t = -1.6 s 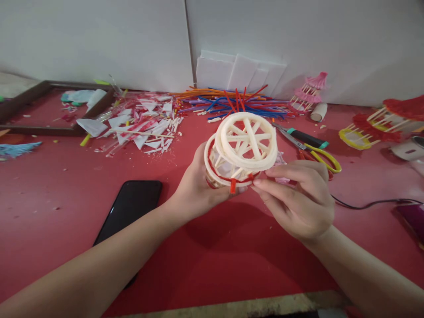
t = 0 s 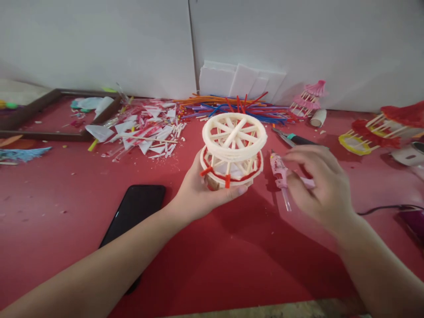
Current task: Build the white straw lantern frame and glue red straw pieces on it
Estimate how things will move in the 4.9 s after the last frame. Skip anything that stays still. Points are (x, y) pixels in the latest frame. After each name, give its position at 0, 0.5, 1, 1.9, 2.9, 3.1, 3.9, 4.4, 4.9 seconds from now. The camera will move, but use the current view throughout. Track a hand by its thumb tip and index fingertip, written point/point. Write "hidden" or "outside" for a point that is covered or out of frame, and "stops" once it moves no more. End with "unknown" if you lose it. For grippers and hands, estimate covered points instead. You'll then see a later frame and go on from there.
white straw lantern frame: (233, 151) (230, 152) (227, 147) (230, 149) (227, 147) (225, 145) (216, 141) (224, 145) (237, 153)
pink hot glue gun: (284, 177) (296, 172) (299, 179) (307, 201) (305, 201) (300, 200) (275, 165) stops
short red straw piece: (227, 181) (224, 179) (223, 175) (224, 177) (223, 175) (221, 173) (218, 166) (224, 171) (234, 183)
left hand: (252, 191)/(232, 146) (242, 184)/(222, 139) (245, 182)/(220, 138) (243, 182)/(231, 150) (245, 180)/(220, 133) (244, 178)/(220, 137) (243, 169)/(215, 132) (241, 175)/(217, 140) (243, 187)/(220, 142)
right hand: (289, 177)/(284, 163) (298, 179)/(292, 172) unknown

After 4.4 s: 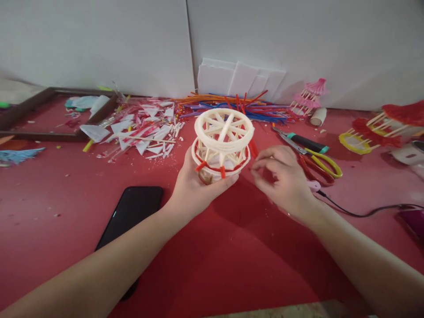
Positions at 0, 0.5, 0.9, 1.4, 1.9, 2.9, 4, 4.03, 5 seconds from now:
white straw lantern frame: (223, 145) (236, 154) (231, 150) (236, 152) (237, 154) (239, 154) (239, 153) (239, 153) (250, 157)
short red straw piece: (223, 172) (233, 184) (228, 179) (231, 182) (231, 183) (233, 183) (232, 184) (231, 184) (221, 179)
short red straw piece: (252, 170) (252, 177) (251, 175) (254, 179) (252, 180) (255, 181) (257, 184) (256, 184) (243, 197)
left hand: (241, 176)/(216, 140) (243, 188)/(219, 142) (246, 185)/(220, 141) (247, 189)/(225, 145) (247, 190)/(226, 148) (253, 192)/(225, 146) (252, 192)/(230, 147) (251, 192)/(232, 148) (251, 210)/(228, 149)
right hand: (254, 172)/(254, 176) (257, 178)/(258, 180) (257, 185)/(260, 172) (259, 183)/(255, 180) (261, 187)/(257, 186) (257, 187)/(261, 196) (254, 191)/(261, 189) (253, 193)/(264, 189) (266, 189)/(264, 188)

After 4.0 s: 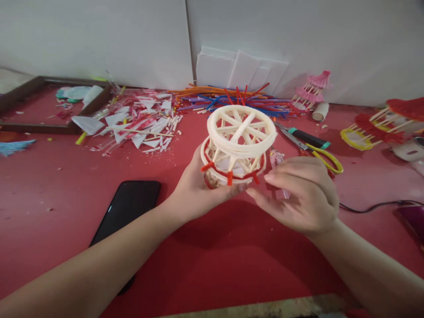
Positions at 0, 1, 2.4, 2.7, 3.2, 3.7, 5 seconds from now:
white straw lantern frame: (238, 147) (250, 150) (224, 139) (229, 142) (232, 144) (229, 141) (214, 132)
pink hot glue gun: (278, 163) hidden hidden (313, 194) (313, 195) (314, 194) (289, 169)
short red straw piece: (230, 178) (219, 174) (197, 165) (202, 167) (205, 168) (202, 165) (192, 154)
short red straw piece: (256, 178) (242, 191) (220, 178) (224, 181) (225, 183) (224, 180) (214, 166)
left hand: (251, 187)/(231, 142) (250, 205)/(227, 142) (243, 176)/(211, 132) (246, 178)/(210, 124) (240, 186)/(213, 131) (244, 176)/(212, 127) (239, 167)/(215, 144)
right hand: (252, 188)/(264, 184) (266, 184)/(264, 182) unknown

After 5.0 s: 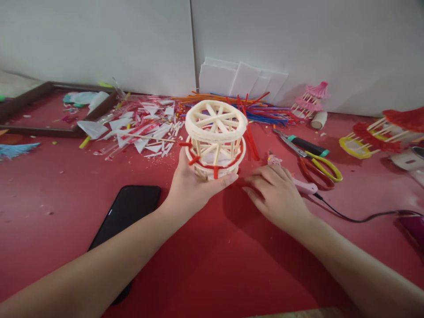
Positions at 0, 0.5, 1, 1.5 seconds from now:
white straw lantern frame: (216, 140) (230, 147) (241, 158) (241, 156)
short red straw piece: (194, 161) (205, 169) (215, 179) (212, 175)
short red straw piece: (215, 172) (226, 183) (233, 194) (231, 193)
left hand: (239, 174)/(216, 151) (244, 185)/(217, 152) (235, 172)/(225, 147) (251, 196)/(226, 146)
right hand: (249, 186)/(249, 184) (263, 181)/(263, 184) (260, 185)/(264, 189) (259, 193)/(260, 182)

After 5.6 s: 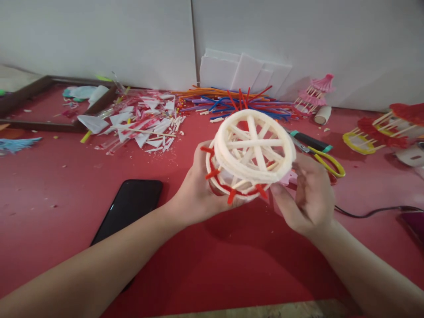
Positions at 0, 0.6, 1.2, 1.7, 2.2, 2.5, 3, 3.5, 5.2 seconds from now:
white straw lantern frame: (249, 156) (248, 155) (234, 142) (228, 138) (233, 139) (234, 139) (235, 139) (233, 138) hidden
pink hot glue gun: (286, 178) (283, 174) (281, 173) (316, 196) (306, 197) (307, 196) (312, 198) (310, 200) (286, 174)
short red straw piece: (212, 175) (214, 149) (202, 138) (198, 133) (201, 134) (201, 133) (201, 133) (200, 132) hidden
short red straw piece: (231, 197) (210, 173) (200, 160) (196, 155) (199, 157) (200, 157) (200, 156) (199, 155) hidden
short red straw piece: (261, 190) (234, 192) (222, 175) (218, 168) (222, 171) (223, 171) (223, 171) (222, 170) hidden
left hand: (251, 202)/(230, 144) (256, 207)/(240, 153) (244, 184)/(222, 148) (239, 174)/(215, 135) (240, 177)/(215, 136) (239, 178)/(213, 135) (241, 178)/(213, 134) (242, 173)/(213, 132) unknown

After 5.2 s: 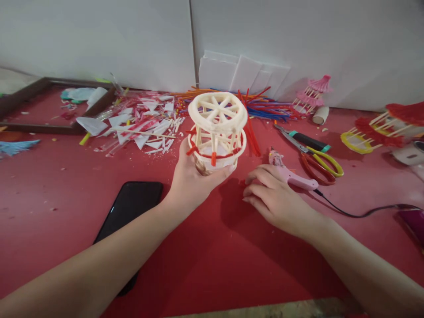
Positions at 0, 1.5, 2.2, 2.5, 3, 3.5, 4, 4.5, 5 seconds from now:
white straw lantern frame: hidden (246, 150) (247, 151) (246, 150) (245, 151) (251, 148) (241, 154) (228, 144) (230, 140)
short red straw piece: hidden (212, 171) (212, 172) (211, 171) (211, 170) (215, 153) (208, 149) (202, 145) (195, 142)
short red straw piece: hidden (236, 185) (236, 187) (235, 186) (235, 185) (226, 171) (210, 172) (199, 154) (205, 161)
short red straw piece: (243, 185) (258, 182) (258, 183) (257, 182) (255, 180) (251, 182) (227, 188) (215, 167) (226, 173)
right hand: (248, 194)/(246, 198) (263, 186)/(260, 185) (265, 188)/(260, 186) (264, 190)/(260, 188) (262, 189)/(257, 189) (276, 183)/(281, 163) (286, 177)/(284, 167) (298, 181)/(288, 168) unknown

